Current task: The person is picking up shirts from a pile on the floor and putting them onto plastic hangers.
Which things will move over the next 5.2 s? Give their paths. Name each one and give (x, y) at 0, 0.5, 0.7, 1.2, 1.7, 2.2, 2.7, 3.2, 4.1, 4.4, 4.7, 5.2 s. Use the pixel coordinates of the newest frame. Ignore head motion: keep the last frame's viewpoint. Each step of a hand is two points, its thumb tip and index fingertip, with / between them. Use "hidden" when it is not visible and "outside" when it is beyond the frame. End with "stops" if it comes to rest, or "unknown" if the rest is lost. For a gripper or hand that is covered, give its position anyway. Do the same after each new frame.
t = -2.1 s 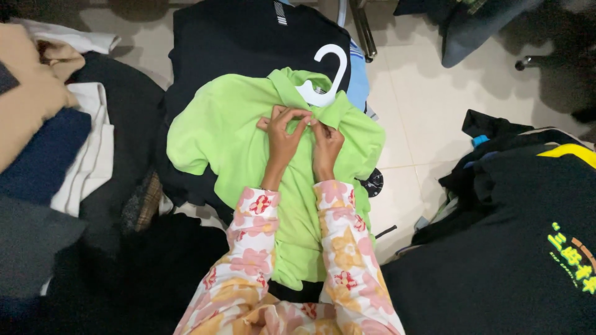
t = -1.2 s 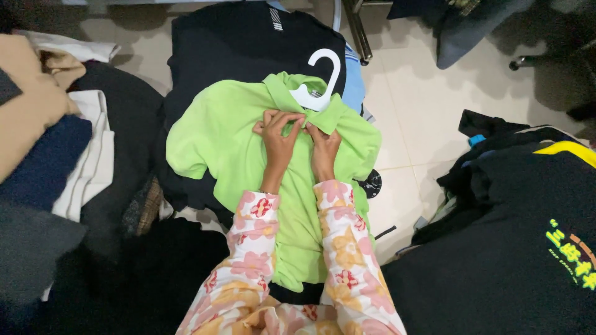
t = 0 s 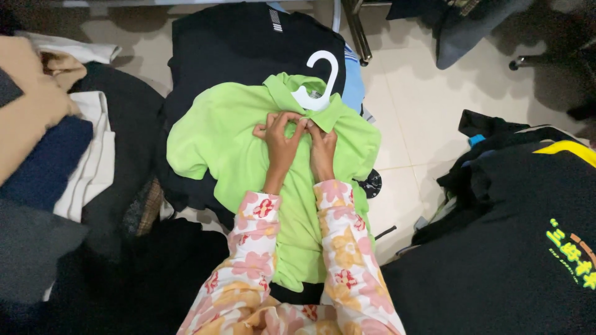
lime green polo shirt: (296, 175) (294, 176) (289, 174) (288, 171) (290, 176) (296, 177) (315, 182) (449, 235) outside outside outside outside
white plastic hanger: (312, 100) (312, 100) (312, 100) (306, 69) (301, 77) (298, 82) (343, 85) (591, 170) outside outside outside outside
left hand: (308, 119)/(303, 119) (284, 110)/(283, 101) (255, 87)/(251, 72) (241, 80)/(243, 70) (277, 69)/(265, 74) (255, 70)/(249, 77) (283, 91)/(275, 87) (486, 136)/(502, 135) outside outside outside outside
right hand: (308, 122)/(311, 115) (331, 132)/(331, 122) (360, 105)/(357, 99) (325, 53)/(323, 52) (341, 75)/(339, 77) (332, 88)/(338, 80) (386, 103)/(394, 96) outside outside outside outside outside

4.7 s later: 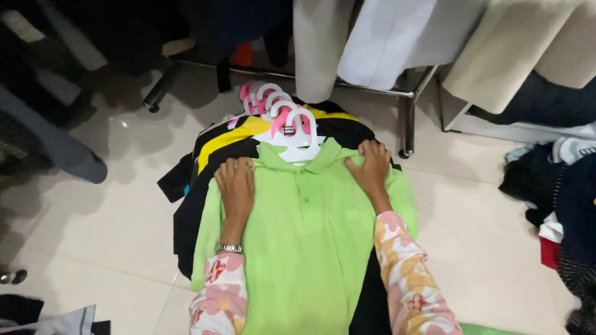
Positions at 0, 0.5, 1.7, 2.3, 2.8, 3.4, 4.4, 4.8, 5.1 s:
lime green polo shirt: (300, 251) (300, 234) (281, 240) (286, 264) (297, 250) (303, 271) (301, 266) (301, 238) (301, 229)
white plastic hanger: (299, 153) (296, 133) (290, 137) stops
left hand: (253, 169)/(251, 168) (251, 147)/(249, 145) (250, 289)/(221, 275) (216, 324)/(218, 305) outside/(249, 332) (277, 326)/(250, 293) (296, 252)/(280, 226) (295, 193)/(280, 171) (290, 175)/(278, 152)
right hand: (347, 160)/(360, 155) (344, 136)/(357, 133) (318, 259)/(318, 241) (358, 269)/(355, 250) (385, 287)/(380, 275) (355, 291)/(369, 264) (297, 239)/(305, 214) (289, 186)/(305, 164) (285, 172)/(302, 147)

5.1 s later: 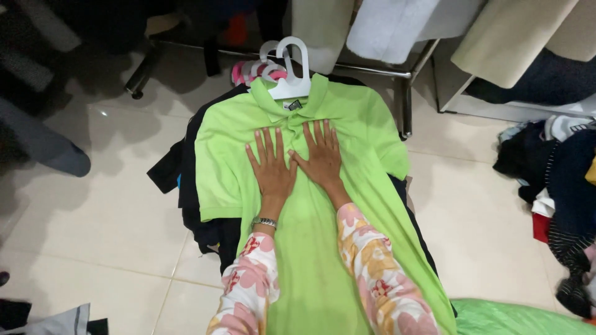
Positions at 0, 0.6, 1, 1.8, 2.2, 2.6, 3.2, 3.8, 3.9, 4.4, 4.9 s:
lime green polo shirt: (307, 214) (310, 217) (293, 230) stops
left hand: (294, 156)/(279, 130) (311, 220)/(292, 198) (351, 319)/(327, 285) outside outside outside outside outside outside outside outside
right hand: (288, 153)/(304, 123) (307, 195)/(314, 170) (339, 302)/(341, 273) outside outside outside outside outside outside outside outside

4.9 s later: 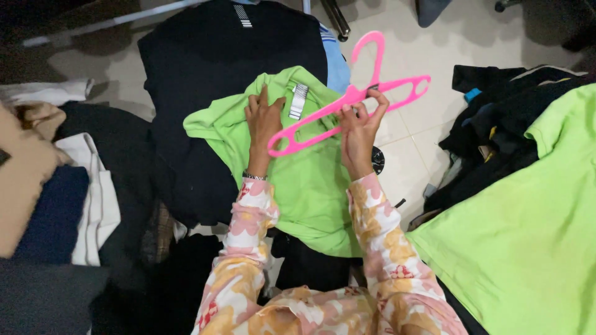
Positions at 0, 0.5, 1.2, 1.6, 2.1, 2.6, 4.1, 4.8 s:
pink plastic hanger: (350, 104) (370, 101) (325, 75) (308, 81) (289, 84) (293, 81) (290, 71) (294, 62)
lime green polo shirt: (298, 167) (297, 165) (294, 167) (285, 169) (283, 169) (292, 170) (302, 159) (292, 156)
left hand: (278, 110)/(286, 100) (270, 109)/(274, 103) (291, 110)/(294, 74) (225, 103)/(210, 91) (250, 93)/(246, 77) (273, 87)/(259, 75) (267, 83)/(255, 69) (262, 88)/(255, 79)
right hand: (346, 105)/(373, 90) (352, 97)/(367, 79) (307, 79)/(322, 57) (294, 87)/(306, 69) (272, 93)/(281, 70) (339, 113)/(362, 109) (361, 42)/(366, 43) (297, 119)/(309, 106)

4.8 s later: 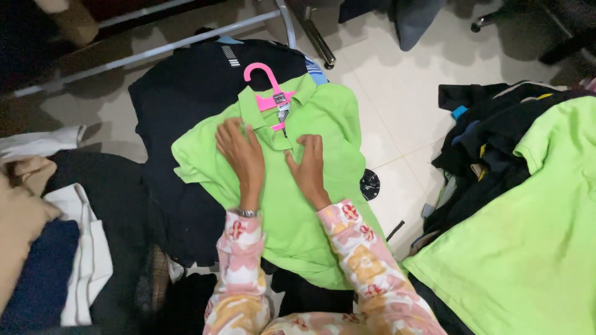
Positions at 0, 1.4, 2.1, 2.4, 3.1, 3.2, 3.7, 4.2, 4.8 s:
left hand: (251, 127)/(243, 120) (293, 145)/(290, 146) (292, 147)/(291, 146) (292, 146)/(291, 146) (293, 145)/(291, 145) (292, 145)/(289, 144) (293, 143)/(291, 142) (289, 148)/(287, 144) (283, 122)/(279, 119)
right hand: (287, 153)/(298, 140) (300, 143)/(302, 143) (299, 146)/(301, 144) (305, 148)/(298, 146) (294, 146)/(297, 144) (294, 145)/(297, 142) (301, 143)/(299, 141) (296, 144)/(296, 141) (312, 123)/(311, 124)

